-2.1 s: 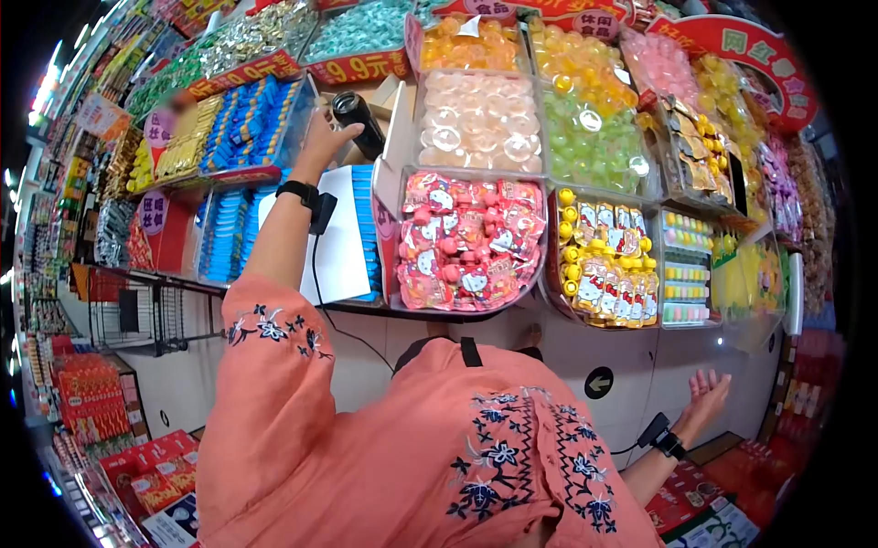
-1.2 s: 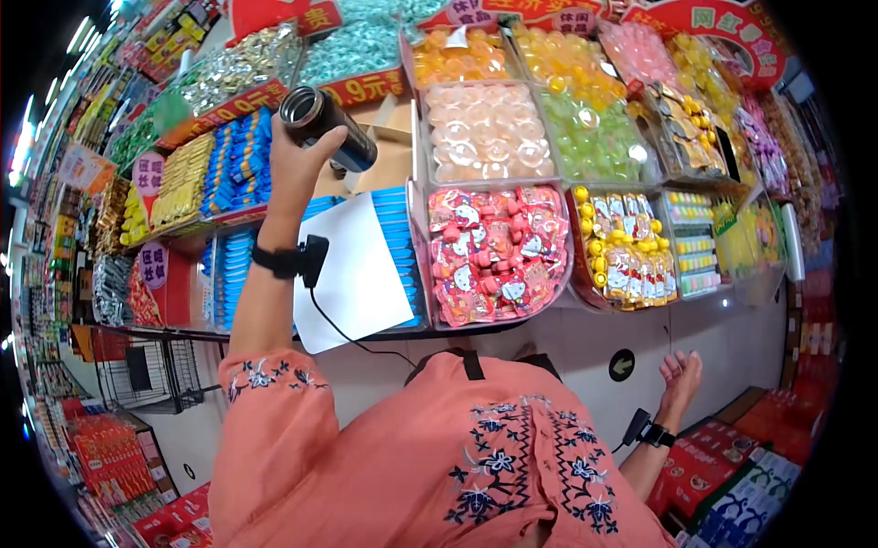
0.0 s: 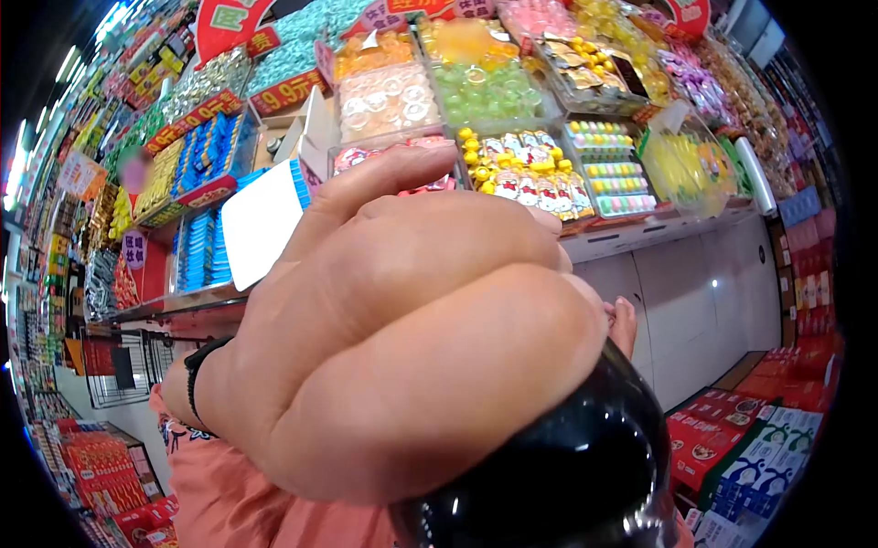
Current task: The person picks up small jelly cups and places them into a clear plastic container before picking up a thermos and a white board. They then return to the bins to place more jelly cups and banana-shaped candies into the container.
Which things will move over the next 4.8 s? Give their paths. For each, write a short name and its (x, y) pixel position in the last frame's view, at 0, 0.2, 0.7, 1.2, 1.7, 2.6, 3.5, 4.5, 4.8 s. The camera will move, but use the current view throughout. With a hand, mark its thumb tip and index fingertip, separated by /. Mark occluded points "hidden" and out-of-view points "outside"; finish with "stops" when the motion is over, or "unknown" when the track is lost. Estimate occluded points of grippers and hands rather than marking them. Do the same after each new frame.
black thermos: (562, 459) (665, 485) (661, 471) (657, 457) (652, 443) (683, 351) hidden (264, 137) (217, 98)
left hand: (568, 329)/(547, 291) (617, 400)/(653, 362) (665, 370)/(707, 316) (685, 374)/(729, 298) (658, 362)/(686, 240) (633, 236)/(649, 132) (658, 270)/(689, 160) (293, 173)/(229, 80) (227, 82)/(213, 61)
right hand: (622, 299)/(618, 297) (617, 308)/(614, 305) (603, 302)/(600, 298) (595, 306)/(594, 302) (592, 311)/(591, 306) (588, 306)/(587, 301) (584, 298)/(581, 294) (565, 293)/(564, 290) (547, 289)/(547, 289)

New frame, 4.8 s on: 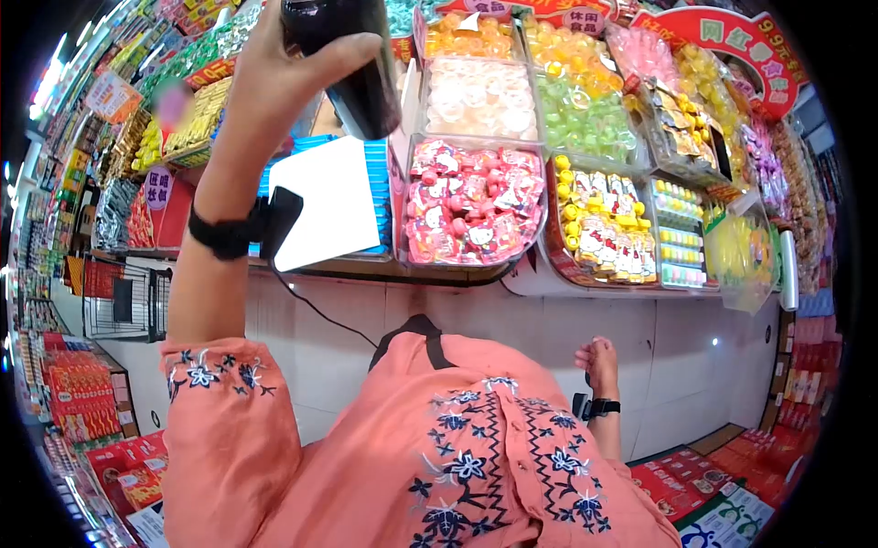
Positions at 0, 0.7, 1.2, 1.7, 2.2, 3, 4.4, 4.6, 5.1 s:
black thermos: (350, 62) (367, 82) (370, 92) stops
white board: (327, 203) (327, 203) (327, 203) (327, 203) (327, 203) (311, 194) (301, 72) (301, 74) (307, 81)
left hand: (370, 41)/outside (380, 80)/(361, 63) (382, 90)/(365, 75) (372, 95)/(352, 79) (263, 217)/(255, 216) (260, 238)/(269, 244) (278, 76)/(272, 84) (278, 79)/(272, 86) (285, 86)/(273, 92)
right hand: (595, 340)/(593, 338) (572, 362)/(570, 363) (563, 358)/(562, 359) (559, 337)/(558, 339) (539, 270)/(537, 273) (525, 272)/(523, 280) (533, 308)/(528, 311) (532, 307)/(527, 310) (526, 310)/(521, 312)

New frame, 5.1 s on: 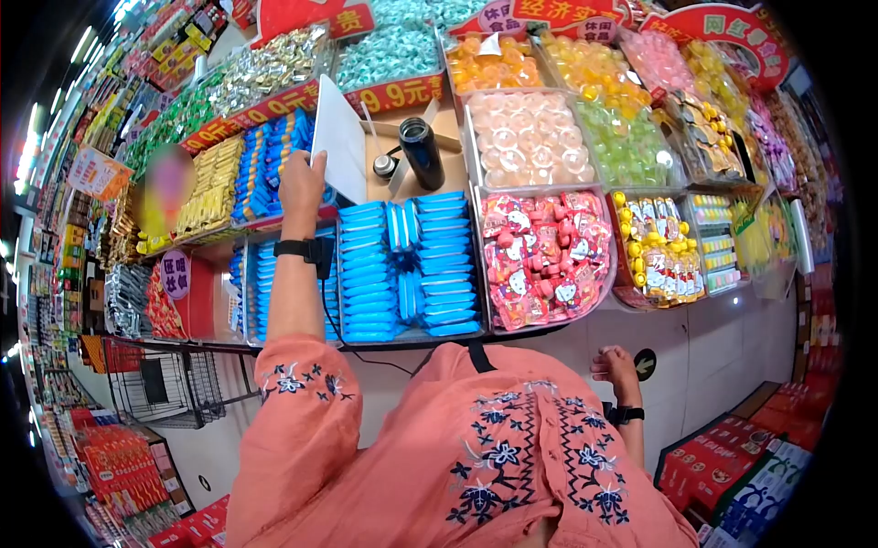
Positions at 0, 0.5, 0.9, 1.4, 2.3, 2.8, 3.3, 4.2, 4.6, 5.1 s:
clear plastic container: (761, 240) (761, 240) (761, 240) (761, 240) (761, 240) (761, 240) (762, 242) (785, 244) (789, 238) (794, 242)
left hand: (324, 154)/(308, 161) (299, 170)/(295, 176) (463, 256)/(465, 270) (640, 340)/(633, 341) (735, 363)/(733, 354) (772, 286)/(763, 289) (772, 255)/(759, 261) (794, 256)/(779, 248) (798, 238)/(786, 231) (803, 233)/(792, 228)
right hand: (607, 350)/(602, 352) (604, 347)/(600, 352) (612, 351)/(606, 355) (646, 408)/(639, 408) (695, 435)/(689, 434) (755, 367)/(752, 366) (793, 301)/(788, 300) (806, 259)/(802, 258) (813, 265)/(811, 262) (819, 271)/(815, 269)

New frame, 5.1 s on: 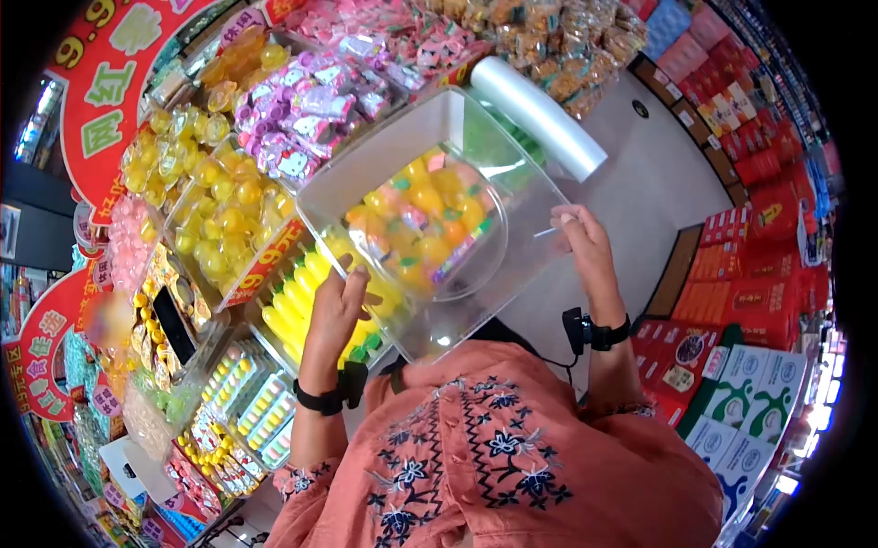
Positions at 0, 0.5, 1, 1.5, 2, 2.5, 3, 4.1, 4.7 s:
clear plastic container: (434, 226) (443, 186) stops
left hand: (361, 269)/(354, 258) (398, 228)/(391, 231) (405, 220)/(384, 227) (381, 260)/(369, 259) (341, 273)/(338, 272) (347, 274)/(343, 272) (357, 281)/(350, 284) (257, 282)/(256, 280) (230, 259)/(222, 256)
right hand: (567, 216)/(555, 214) (560, 150)/(549, 149) (549, 141)/(541, 144) (563, 153)/(566, 148) outside outside (389, 60)/(396, 65) (341, 247)/(333, 228) (324, 271)/(320, 254)

